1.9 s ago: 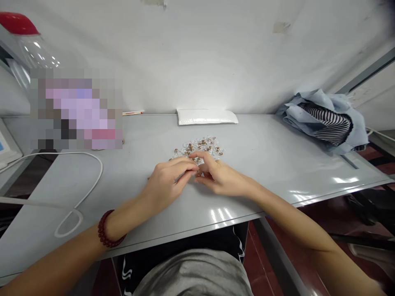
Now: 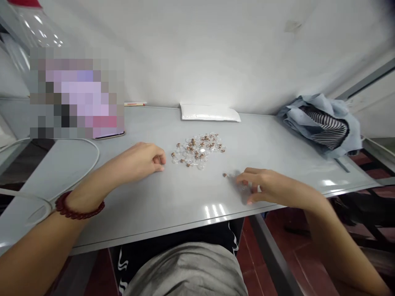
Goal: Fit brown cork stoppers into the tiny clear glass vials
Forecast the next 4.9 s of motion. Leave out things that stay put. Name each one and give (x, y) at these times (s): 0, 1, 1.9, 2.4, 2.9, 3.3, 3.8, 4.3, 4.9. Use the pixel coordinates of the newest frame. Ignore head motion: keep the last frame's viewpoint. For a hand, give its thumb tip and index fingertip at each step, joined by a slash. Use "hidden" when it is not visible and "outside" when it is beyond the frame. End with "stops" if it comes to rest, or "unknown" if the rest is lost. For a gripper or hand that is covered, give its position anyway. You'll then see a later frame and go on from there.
brown cork stopper: hidden (196, 153) (153, 171) hidden hidden hidden hidden hidden hidden
tiny glass vial with brown cork: hidden hidden (191, 165) (191, 165) (192, 166) (194, 160) (195, 156) (196, 158) (205, 143)
left hand: (163, 168)/(163, 170) (194, 152)/(194, 152) (171, 151)/(168, 135) (158, 172)/(160, 173) (177, 167)/(175, 168) (191, 164)/(190, 159) (193, 160)/(188, 154) (196, 164)/(189, 160) (187, 152)/(183, 158)
right hand: (245, 196)/(238, 187) (196, 150)/(193, 157) (197, 144)/(195, 143) (208, 173)/(201, 176) (202, 167)/(195, 170) (199, 156)/(194, 155) (198, 153)/(194, 154) (196, 157)/(192, 164) (202, 146)/(199, 146)

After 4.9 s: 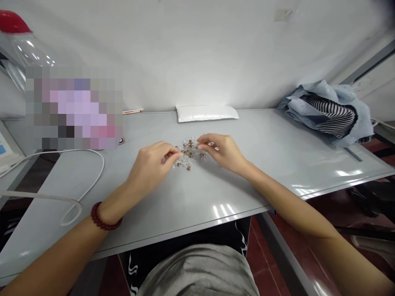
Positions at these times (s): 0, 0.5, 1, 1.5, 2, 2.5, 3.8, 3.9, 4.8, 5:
left hand: (182, 155)/(180, 161) (189, 170)/(184, 172) (189, 174)/(188, 176) (189, 173)/(189, 175) (189, 177)/(185, 180) (179, 182)/(174, 185) (167, 175)/(168, 177) (159, 171)/(165, 168) (176, 167)/(173, 172) (173, 172)/(170, 174)
right hand: (198, 147)/(195, 147) (192, 164)/(191, 171) (194, 168)/(194, 174) (195, 168)/(192, 174) (195, 170)/(189, 177) (193, 171)/(193, 176) (188, 166)/(186, 169) (183, 165)/(181, 163) (181, 165)/(181, 167) (181, 167)/(178, 172)

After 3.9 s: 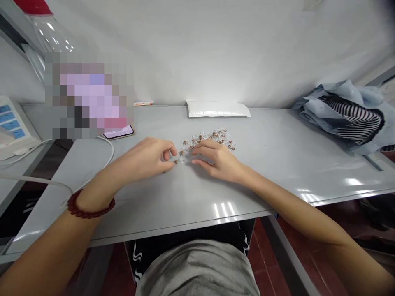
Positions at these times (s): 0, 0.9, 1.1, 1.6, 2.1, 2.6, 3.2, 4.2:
tiny glass vial with brown cork: (185, 143) (185, 143) (185, 143) (185, 143) (185, 143) (185, 143) (168, 131) (190, 140)
left hand: (168, 165)/(174, 162) (185, 162)/(182, 166) (182, 167)/(179, 168) (175, 160)/(177, 156) (188, 148)/(185, 156) (181, 158)/(178, 160) (176, 150)/(177, 149) (187, 144)/(194, 136)
right hand: (193, 160)/(190, 158) (191, 160)/(190, 162) (191, 162)/(187, 167) (189, 149)/(182, 148) (188, 140)/(183, 140) (192, 155)/(191, 158) (175, 132)/(170, 136) (192, 146)/(191, 145)

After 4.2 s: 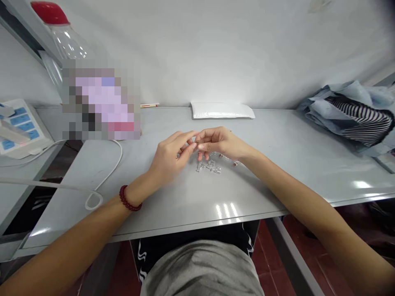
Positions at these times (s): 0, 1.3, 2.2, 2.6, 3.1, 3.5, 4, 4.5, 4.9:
left hand: (193, 145)/(200, 137) (190, 155)/(190, 159) (189, 151)/(189, 153) (194, 152)/(194, 149) (191, 153)/(190, 154) (190, 157)/(193, 153) (199, 154)/(197, 153) (195, 153)/(193, 156) (190, 158)/(190, 156)
right hand: (198, 147)/(197, 146) (209, 144)/(202, 147) (198, 146)/(191, 152) (202, 143)/(197, 148) (199, 148)/(194, 150) (205, 155)/(200, 155) (205, 145)/(198, 142) (200, 150)/(197, 150) (203, 153)/(198, 152)

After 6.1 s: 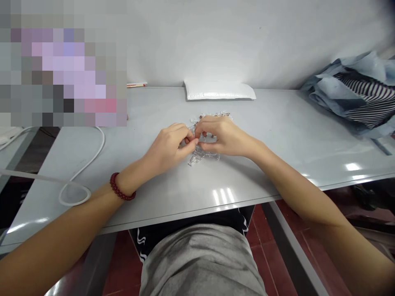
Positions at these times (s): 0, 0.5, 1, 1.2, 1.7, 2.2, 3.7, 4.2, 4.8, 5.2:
left hand: (195, 140)/(192, 145) (185, 141)/(183, 141) (186, 140)/(183, 144) (185, 139)/(181, 144) (195, 135)/(192, 143) (187, 144)/(185, 141) (184, 145)/(181, 143) (185, 146)/(184, 147) stops
right hand: (202, 143)/(199, 144) (208, 139)/(204, 139) (209, 134)/(202, 136) (211, 134)/(207, 136) (198, 137)/(196, 140) (204, 140)/(200, 142) (212, 133)/(209, 134) (232, 144)/(230, 144) (238, 143)/(236, 144) (219, 140)/(216, 142)

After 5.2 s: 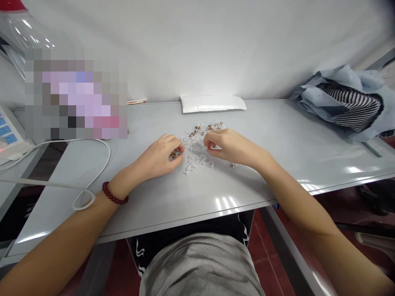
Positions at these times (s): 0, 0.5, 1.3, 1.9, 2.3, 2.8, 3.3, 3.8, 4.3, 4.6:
tiny glass vial with brown cork: hidden hidden hidden hidden (226, 156) (226, 156) (228, 155) (194, 155) (191, 158) (191, 160)
left hand: (182, 155)/(181, 155) (183, 156)/(184, 156) (191, 151)/(191, 153) (194, 152)/(189, 156) (186, 153)/(181, 156) (181, 154)/(175, 158) (184, 156)/(182, 156) (192, 154)/(188, 160) (189, 161)/(187, 165) (188, 164)/(186, 166)
right hand: (212, 149)/(209, 151) (201, 151)/(201, 149) (194, 148)/(192, 149) (191, 147)/(192, 154) (201, 136)/(201, 141) (219, 142)/(220, 144) (234, 159)/(231, 157) (196, 158)/(194, 161) (194, 160)/(192, 163) (194, 162)/(192, 165)

